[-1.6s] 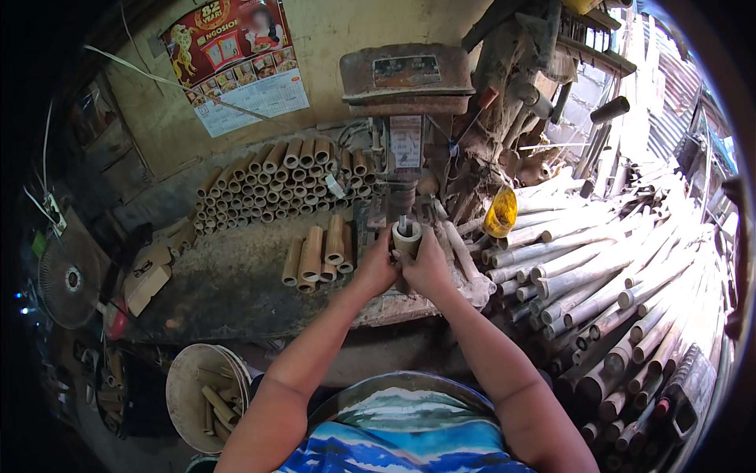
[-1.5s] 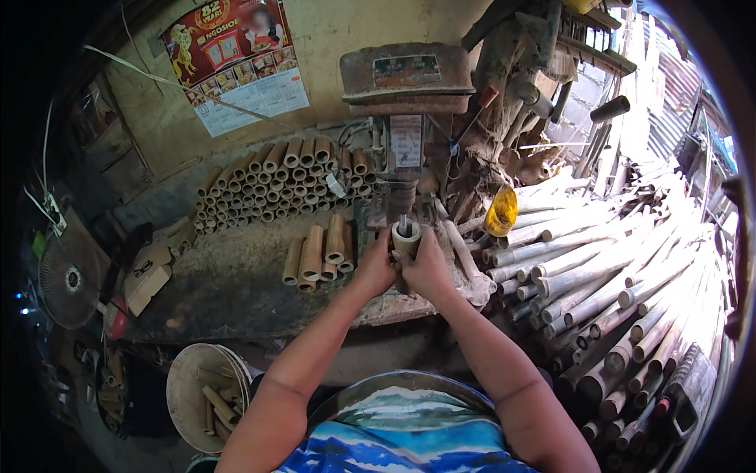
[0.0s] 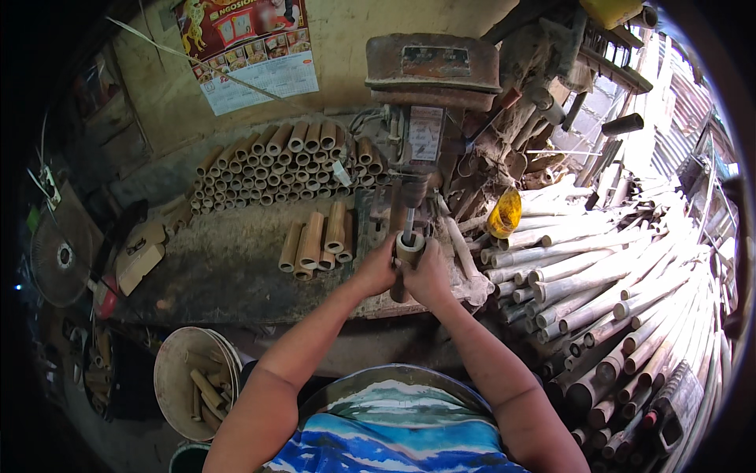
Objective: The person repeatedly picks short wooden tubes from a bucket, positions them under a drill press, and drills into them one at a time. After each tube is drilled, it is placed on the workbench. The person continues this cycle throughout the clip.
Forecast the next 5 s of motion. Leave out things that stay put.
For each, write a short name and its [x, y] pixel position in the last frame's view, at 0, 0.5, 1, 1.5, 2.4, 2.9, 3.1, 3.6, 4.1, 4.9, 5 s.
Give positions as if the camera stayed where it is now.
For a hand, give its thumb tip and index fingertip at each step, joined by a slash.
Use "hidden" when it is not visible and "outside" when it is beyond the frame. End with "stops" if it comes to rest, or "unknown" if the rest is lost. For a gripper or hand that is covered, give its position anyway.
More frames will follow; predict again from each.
short bamboo tube: [409, 252] [409, 255] [402, 251] [398, 255] [400, 231] [398, 234] [401, 231] [411, 239] [408, 234] [405, 229] [406, 228]
left hand: [403, 269]/[402, 231] [402, 271]/[404, 237] [398, 267]/[400, 232] [390, 270]/[389, 235] [394, 248]/[388, 211] [393, 252]/[386, 215] [397, 248]/[390, 215] [409, 251]/[403, 216] [402, 250]/[395, 215] [402, 250]/[394, 214] [405, 244]/[394, 206]
right hand: [403, 262]/[421, 243] [405, 263]/[422, 246] [399, 258]/[415, 237] [393, 263]/[408, 246] [396, 244]/[414, 214] [394, 245]/[411, 220] [398, 240]/[415, 216] [405, 246]/[421, 222] [405, 242]/[419, 216] [396, 242]/[419, 214] [398, 241]/[421, 213]

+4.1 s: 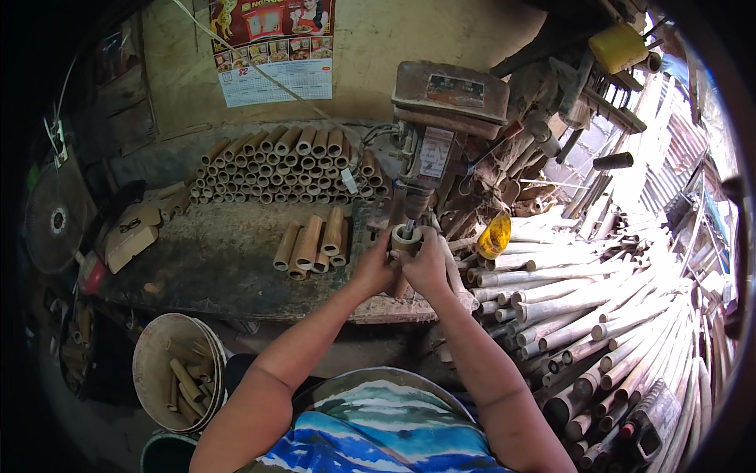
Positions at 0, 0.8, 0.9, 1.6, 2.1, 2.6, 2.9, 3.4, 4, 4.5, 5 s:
short bamboo tube: [405, 245] [403, 240] [405, 239] [399, 259] [396, 243] [396, 246] [393, 244] [400, 245] [400, 242] [392, 237] [399, 245]
right hand: [402, 251]/[418, 229] [394, 251]/[418, 227] [396, 250]/[419, 226] [395, 267]/[414, 243] [388, 253]/[409, 230] [386, 256]/[410, 233] [386, 250]/[407, 228] [397, 248]/[415, 228] [398, 246]/[416, 226] [384, 241]/[407, 224] [394, 250]/[411, 230]

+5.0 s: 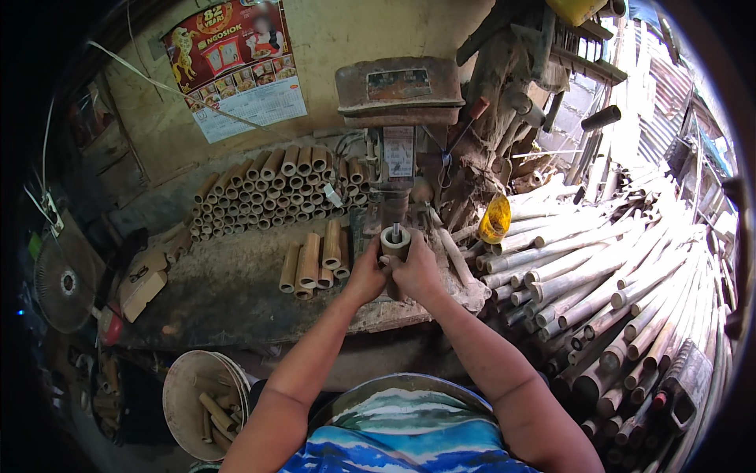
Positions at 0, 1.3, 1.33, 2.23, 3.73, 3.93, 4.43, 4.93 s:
short bamboo tube: [395, 248] [383, 242] [383, 241] [396, 233] [405, 322] [403, 324] [402, 318] [404, 326]
left hand: [392, 262]/[385, 231] [380, 256]/[370, 224] [381, 255]/[371, 223] [394, 244]/[386, 213] [401, 339]/[395, 305] [403, 341]/[395, 307] [412, 347]/[398, 310] [412, 347]/[398, 312]
right hand: [389, 255]/[403, 232] [377, 250]/[395, 230] [377, 249]/[396, 229] [387, 238]/[409, 215] [400, 343]/[401, 301] [397, 344]/[398, 303] [398, 337]/[398, 298] [398, 346]/[395, 307]

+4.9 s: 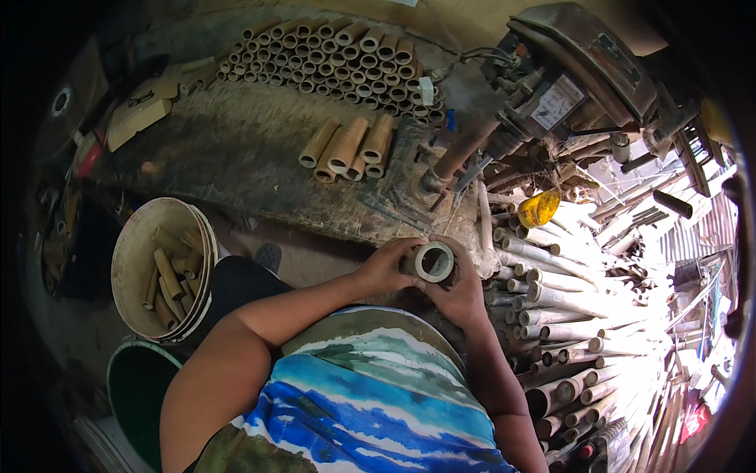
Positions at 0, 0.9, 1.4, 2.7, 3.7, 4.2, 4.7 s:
short bamboo tube: [428, 261] [437, 247] [458, 188] [460, 175] [329, 130] [308, 134] [328, 140]
left hand: [418, 285]/[423, 243] [428, 280]/[424, 245] [449, 228]/[446, 187] [450, 212]/[452, 172] [337, 149]/[319, 133] [307, 128]/[293, 125] [159, 246]/[149, 247]
right hand: [420, 282]/[436, 240] [425, 259]/[438, 233] [449, 199]/[467, 169] [453, 186]/[486, 164] [430, 266]/[435, 247] [446, 291]/[450, 276] [450, 293]/[453, 285]

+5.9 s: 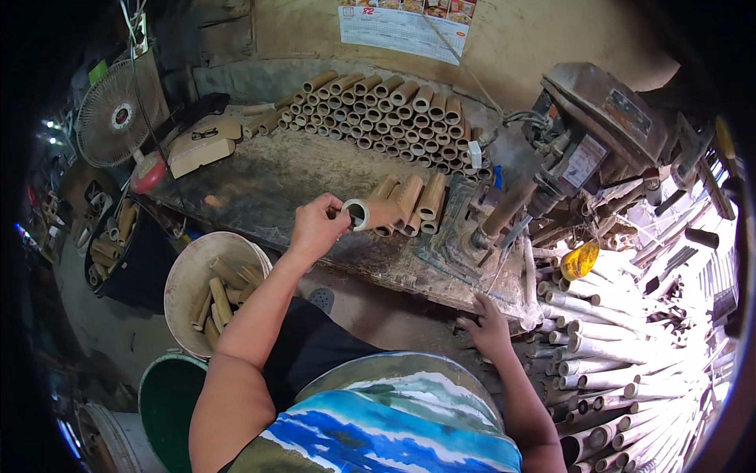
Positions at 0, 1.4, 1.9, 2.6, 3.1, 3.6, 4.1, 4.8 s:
short bamboo tube: [372, 214] [486, 256] [485, 257] [490, 245] [479, 245] [484, 244] [496, 243] [488, 231]
left hand: [348, 216]/[345, 214] [492, 267]/[492, 237] [487, 268]/[490, 234] [494, 257]/[496, 222] [484, 256]/[485, 222] [488, 256]/[487, 220] [499, 255]/[501, 218] [495, 241]/[493, 206]
right hand: [463, 323]/[479, 296] [486, 268]/[501, 246] [482, 268]/[501, 246] [486, 260]/[514, 237] [478, 263]/[501, 237] [481, 260]/[504, 235] [495, 259]/[516, 233] [486, 243]/[505, 221]

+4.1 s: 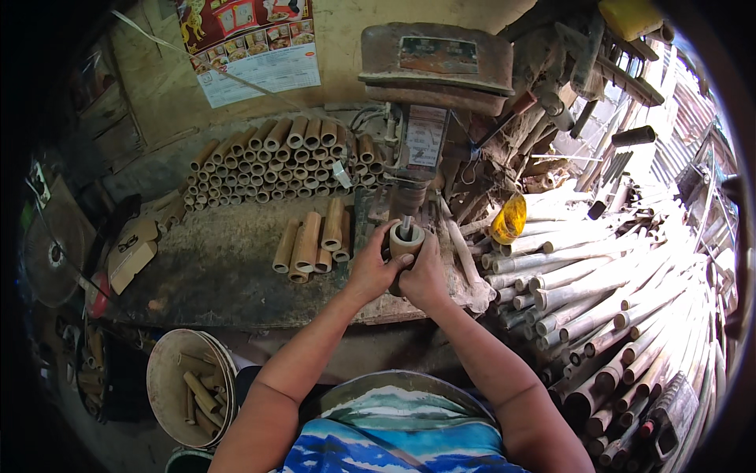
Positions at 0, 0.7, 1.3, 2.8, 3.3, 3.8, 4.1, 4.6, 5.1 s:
short bamboo tube: [404, 247] [394, 238] [391, 241] [395, 239] [388, 244] [399, 240] [387, 243] [348, 296] [292, 233]
left hand: [408, 259]/[396, 222] [400, 247]/[385, 214] [399, 251]/[385, 216] [397, 247]/[387, 216] [393, 252]/[381, 219] [400, 248]/[390, 217] [387, 255]/[377, 224] [359, 311]/[332, 278] [298, 238]/[277, 224]
right hand: [406, 265]/[417, 230] [392, 253]/[403, 223] [388, 256]/[404, 228] [393, 253]/[405, 229] [387, 259]/[399, 230] [397, 257]/[409, 227] [383, 258]/[398, 230] [352, 298]/[364, 276] [430, 324]/[431, 312]

